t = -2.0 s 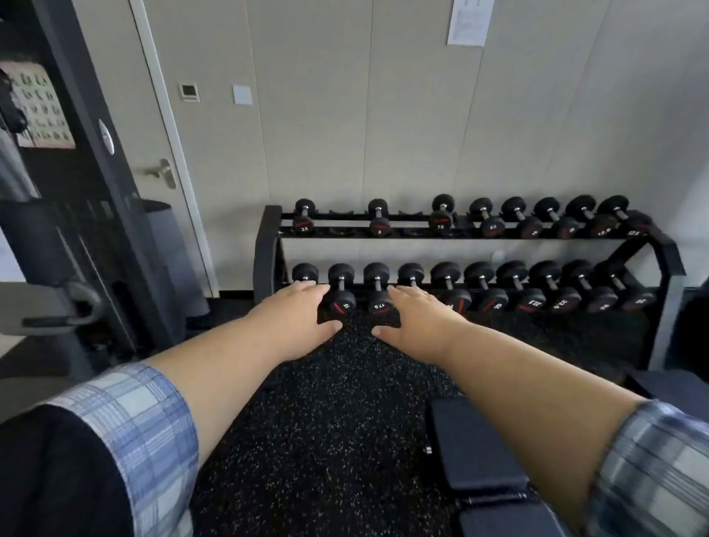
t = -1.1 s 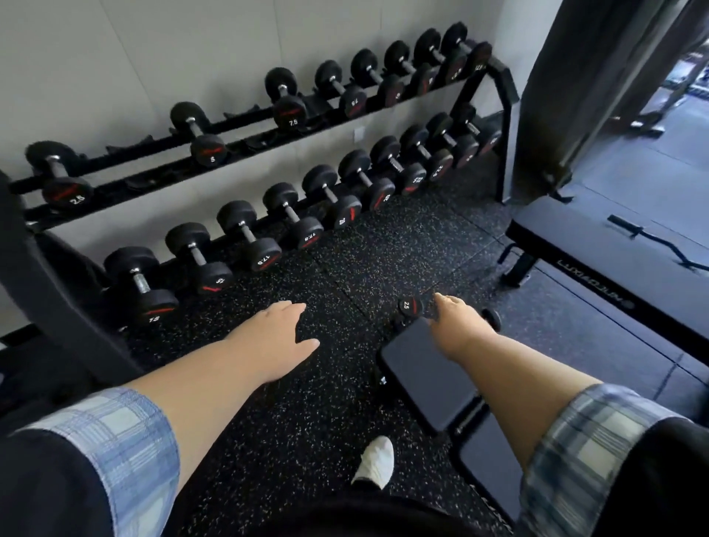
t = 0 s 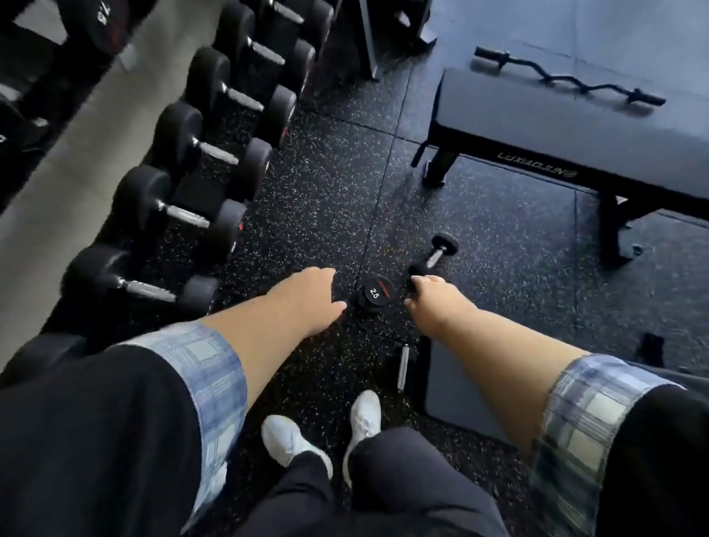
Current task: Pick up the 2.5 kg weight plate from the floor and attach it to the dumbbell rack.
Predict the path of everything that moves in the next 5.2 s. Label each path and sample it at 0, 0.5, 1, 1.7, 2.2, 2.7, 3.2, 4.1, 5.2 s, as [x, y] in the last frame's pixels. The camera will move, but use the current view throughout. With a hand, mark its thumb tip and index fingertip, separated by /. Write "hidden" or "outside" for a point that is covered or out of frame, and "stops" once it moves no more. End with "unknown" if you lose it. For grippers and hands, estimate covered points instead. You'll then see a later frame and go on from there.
2.5 kg black dumbbell: [373, 295] [373, 295] [377, 290] [329, 290] [189, 264] outside hidden outside outside
left hand: [344, 300]/[328, 267] [359, 296]/[355, 284] [371, 291]/[369, 288] [327, 281]/[342, 287] [218, 240]/[229, 251] outside outside outside outside
right hand: [405, 301]/[412, 285] [383, 282]/[389, 272] [378, 287]/[388, 287] [333, 288]/[339, 270] [204, 258]/[201, 212] outside unknown

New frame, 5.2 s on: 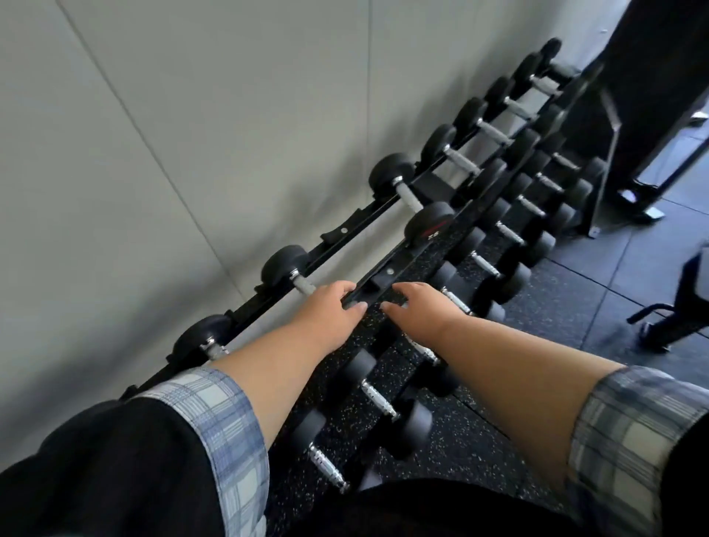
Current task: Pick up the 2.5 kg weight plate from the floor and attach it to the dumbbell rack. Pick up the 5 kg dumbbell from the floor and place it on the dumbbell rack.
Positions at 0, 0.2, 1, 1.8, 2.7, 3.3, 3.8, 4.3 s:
5 kg black dumbbell: [664, 422] [664, 422] [664, 422] [664, 422] [664, 422] [655, 425] [677, 384] outside
left hand: [365, 303]/[355, 285] [464, 310]/[452, 284] outside outside [692, 395]/[677, 391] [656, 428]/[647, 428] [667, 393]/[669, 394] outside
right hand: [381, 303]/[394, 283] [506, 313]/[521, 296] outside outside outside [640, 439]/[642, 433] [669, 390]/[677, 391] outside

